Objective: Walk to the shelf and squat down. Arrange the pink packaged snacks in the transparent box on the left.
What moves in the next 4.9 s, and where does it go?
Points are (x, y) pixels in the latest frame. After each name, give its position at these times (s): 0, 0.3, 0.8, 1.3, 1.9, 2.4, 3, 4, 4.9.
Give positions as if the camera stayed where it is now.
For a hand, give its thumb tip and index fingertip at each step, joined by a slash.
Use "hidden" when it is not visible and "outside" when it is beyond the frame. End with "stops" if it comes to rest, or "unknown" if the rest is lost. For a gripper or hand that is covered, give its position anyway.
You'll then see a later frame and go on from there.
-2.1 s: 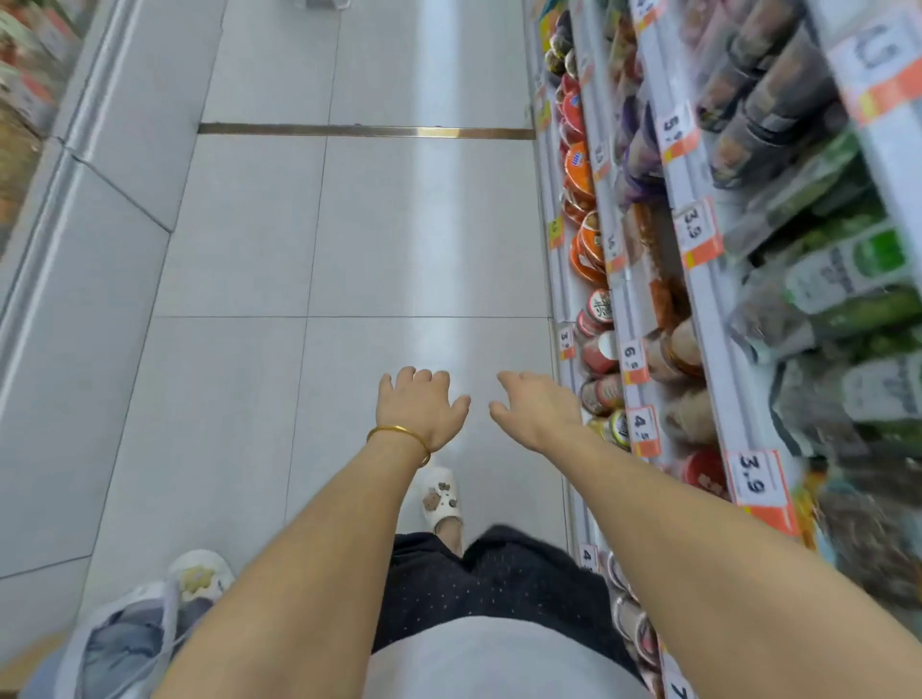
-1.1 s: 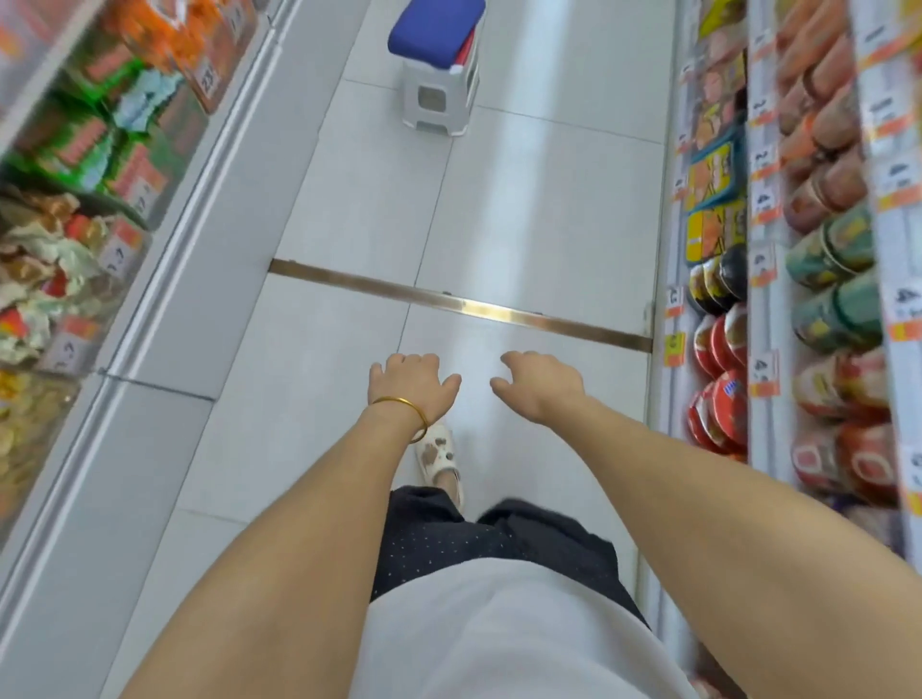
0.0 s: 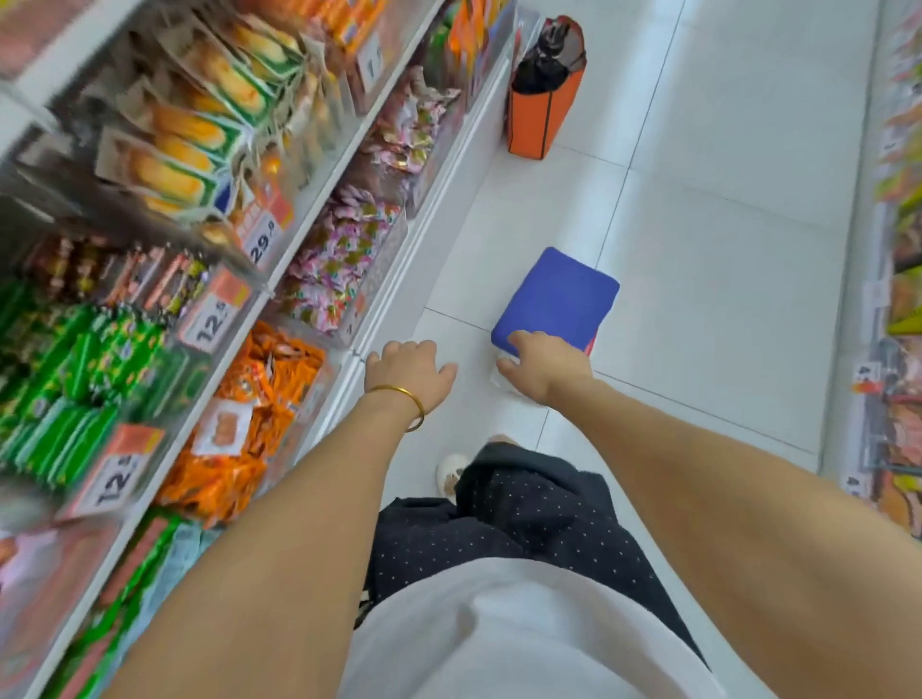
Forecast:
left hand: (448, 359)/(426, 352) (424, 227)/(404, 232) (390, 168)/(376, 185) (390, 165)/(383, 190) (387, 209)/(377, 213) (384, 246)/(373, 253) (376, 250)/(381, 254) (411, 202)/(406, 201) (404, 182)/(408, 183)
right hand: (504, 354)/(517, 350) (467, 211)/(478, 209) (409, 138)/(417, 138) (404, 130)/(404, 136) (396, 179)/(391, 176) (406, 220)/(400, 217) (386, 237)/(389, 229) (413, 181)/(407, 181) (423, 164)/(429, 156)

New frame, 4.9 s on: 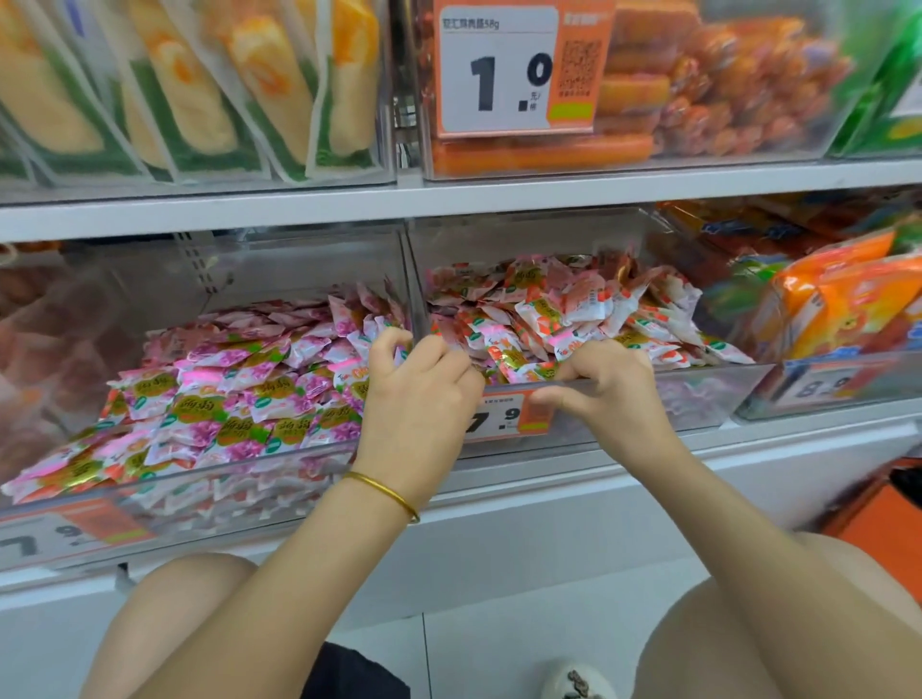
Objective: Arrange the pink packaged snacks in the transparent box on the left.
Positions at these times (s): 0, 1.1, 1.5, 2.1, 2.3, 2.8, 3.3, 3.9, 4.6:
clear plastic bin of mostly red-pink packets: (583, 329) (587, 349) (596, 348) (583, 348) stops
left hand: (456, 385)/(457, 392) (402, 439)/(397, 446) (403, 468)/(394, 474) (371, 441)/(374, 441) (192, 376)/(197, 373) (212, 374)/(204, 347) (217, 386)/(229, 374) (183, 387)/(173, 366) (156, 401)/(158, 384)
right hand: (527, 394)/(560, 395) (526, 446)/(560, 443) (512, 441)/(556, 441) (331, 335)/(314, 333) (283, 333)/(260, 329) (207, 362)/(223, 342) (202, 326)/(173, 334) (148, 316)/(161, 321) (166, 323)/(154, 315)

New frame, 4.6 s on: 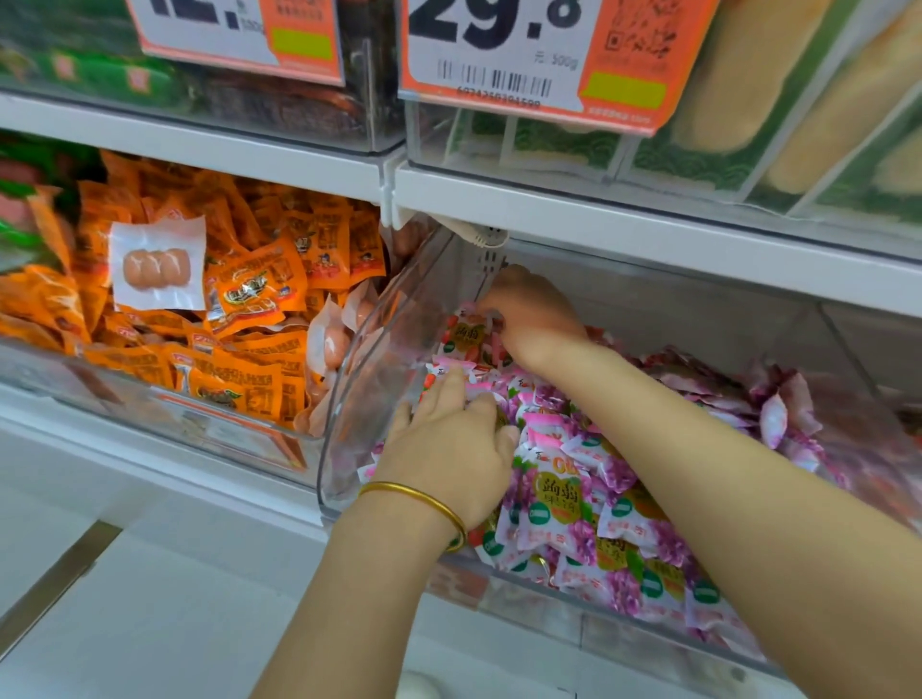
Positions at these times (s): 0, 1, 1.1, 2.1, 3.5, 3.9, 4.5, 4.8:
pink strawberry jelly packet: (471, 337) (499, 339) stops
pink grape jelly packet: hidden (470, 380) (480, 378) outside outside stops
pink grape jelly packet: hidden (538, 401) (541, 393) outside outside outside hidden hidden
left hand: (511, 419)/(493, 387) (452, 359)/(447, 326) (461, 359)/(449, 316) outside outside outside (908, 445)/(894, 393) (920, 451)/(891, 393)
right hand: (501, 315)/(483, 298) (529, 360)/(526, 357) (531, 347)/(524, 347) outside (861, 535)/(840, 472) outside (824, 526)/(827, 486) outside

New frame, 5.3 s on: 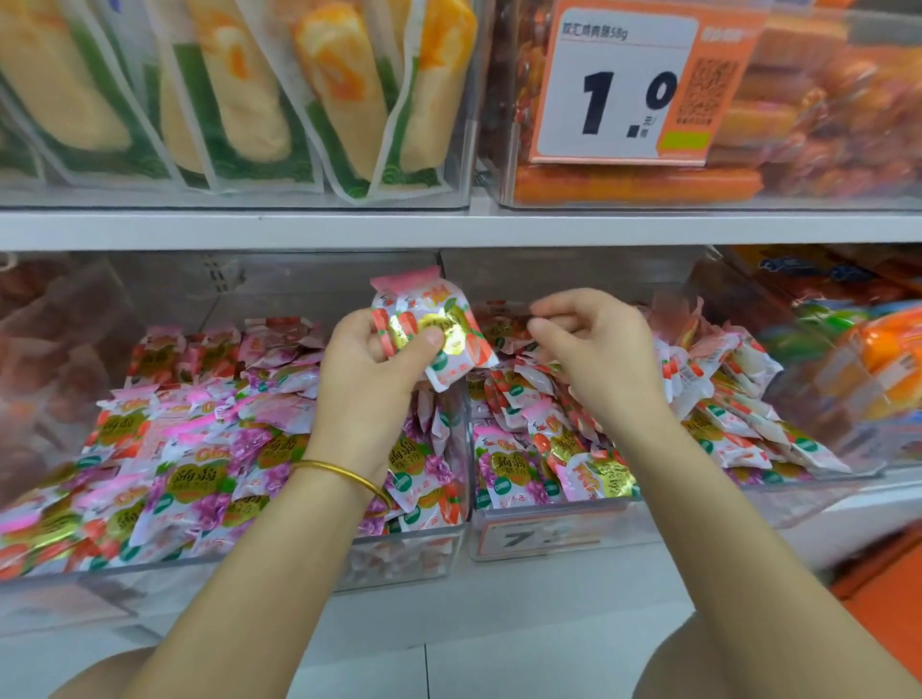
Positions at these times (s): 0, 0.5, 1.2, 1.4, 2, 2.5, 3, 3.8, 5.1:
pink strawberry jelly packet: (405, 320) (402, 329) (268, 352) (181, 376) (164, 344) stops
pink strawberry jelly packet: (447, 334) (444, 343) (303, 365) (215, 384) (183, 326) (200, 345) stops
pink strawberry jelly packet: hidden hidden (335, 353) (233, 372) (188, 301) (230, 302) (187, 339) (130, 350) hidden
pink grape jelly packet: hidden hidden hidden hidden hidden hidden hidden (116, 433) (13, 396)
left hand: (438, 330)/(430, 322) (434, 336)/(426, 321) (303, 357)/(307, 338) (203, 383)/(200, 376) (103, 405)/(121, 384) (91, 395)/(107, 359) (52, 415)/(82, 372) (15, 426)/(62, 387) outside
right hand: (534, 320)/(526, 315) (543, 363)/(541, 363) (326, 371)/(356, 304) (187, 385)/(197, 358) (151, 319)/(179, 318) (202, 308)/(228, 275) (187, 329)/(204, 312) (140, 407)/(139, 402) (40, 371)/(53, 400)

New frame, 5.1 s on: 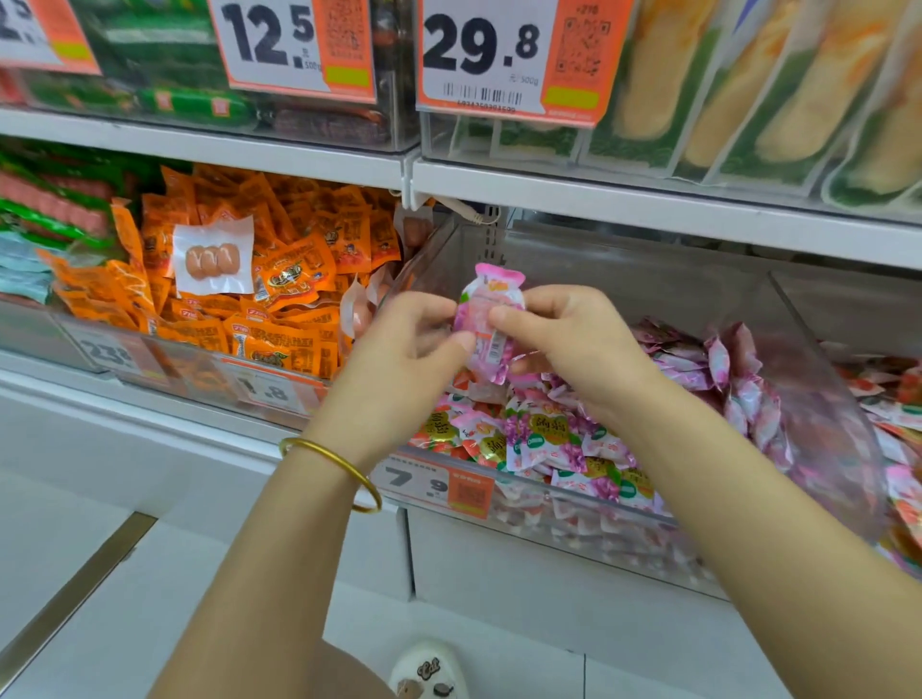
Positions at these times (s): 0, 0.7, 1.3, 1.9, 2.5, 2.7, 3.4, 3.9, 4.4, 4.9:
pink grape jelly packet: (490, 320) (466, 332) outside (870, 512) (896, 522) stops
pink grape jelly packet: (530, 392) (535, 383) outside (896, 513) (900, 414) (846, 429) (915, 444) (915, 444) hidden hidden
pink strawberry jelly packet: hidden hidden hidden hidden hidden hidden hidden hidden (912, 435) outside
left hand: (474, 330)/(465, 297) (467, 344)/(476, 325) outside (856, 388)/(903, 368) (851, 384)/(896, 367) (850, 382)/(891, 364) (872, 405)/(914, 396) outside/(912, 429) outside/(912, 449) outside
right hand: (491, 305)/(481, 329) (555, 369)/(569, 389) outside (830, 454)/(872, 473) (854, 369)/(852, 368) (828, 408)/(819, 387) (841, 467)/(834, 423) (868, 465)/(870, 421) outside/(918, 431) outside

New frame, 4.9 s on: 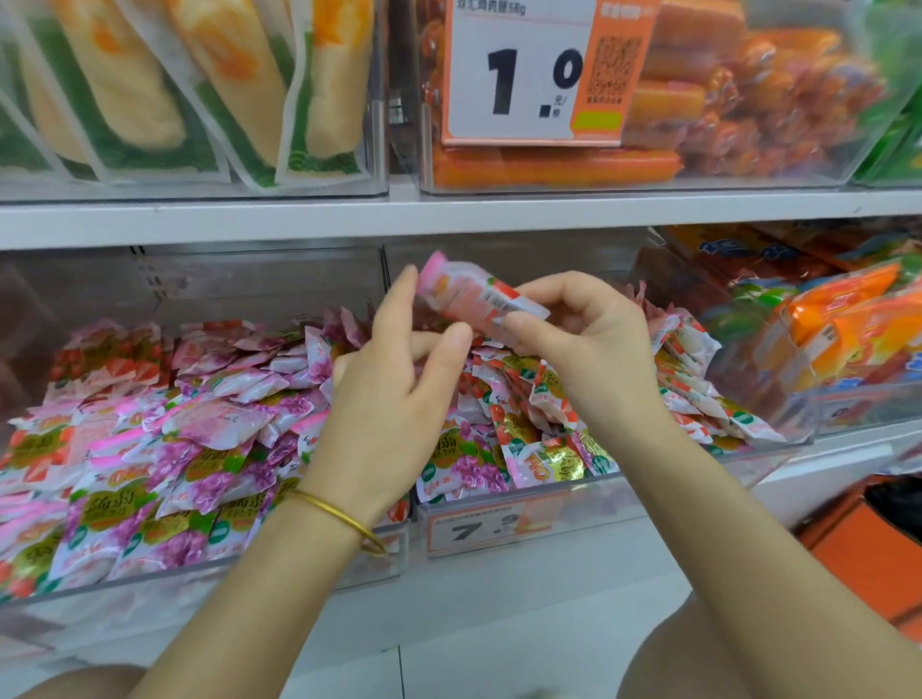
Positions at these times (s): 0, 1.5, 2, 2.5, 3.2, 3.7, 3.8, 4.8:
pink strawberry jelly packet: (477, 298) (249, 380) (43, 374) outside (3, 438) stops
pink strawberry jelly packet: hidden (327, 388) (106, 363) (105, 399) (66, 423) stops
pink grape jelly packet: hidden hidden hidden hidden (129, 432) (63, 435) (36, 409) (413, 359)
pink grape jelly packet: hidden hidden hidden hidden (141, 458) (109, 427) (97, 376) (573, 373)
left hand: (470, 322)/(426, 253) (321, 392)/(295, 323) outside outside/(20, 475) (52, 476)/(81, 426) (16, 456)/(61, 432) outside/(20, 373) (417, 361)/(413, 340)
right hand: (499, 324)/(500, 307) (304, 323)/(305, 297) (50, 341)/(57, 334) (42, 388)/(95, 371) (91, 474)/(113, 390) (91, 424)/(91, 400) (69, 384)/(75, 362) (570, 336)/(593, 333)

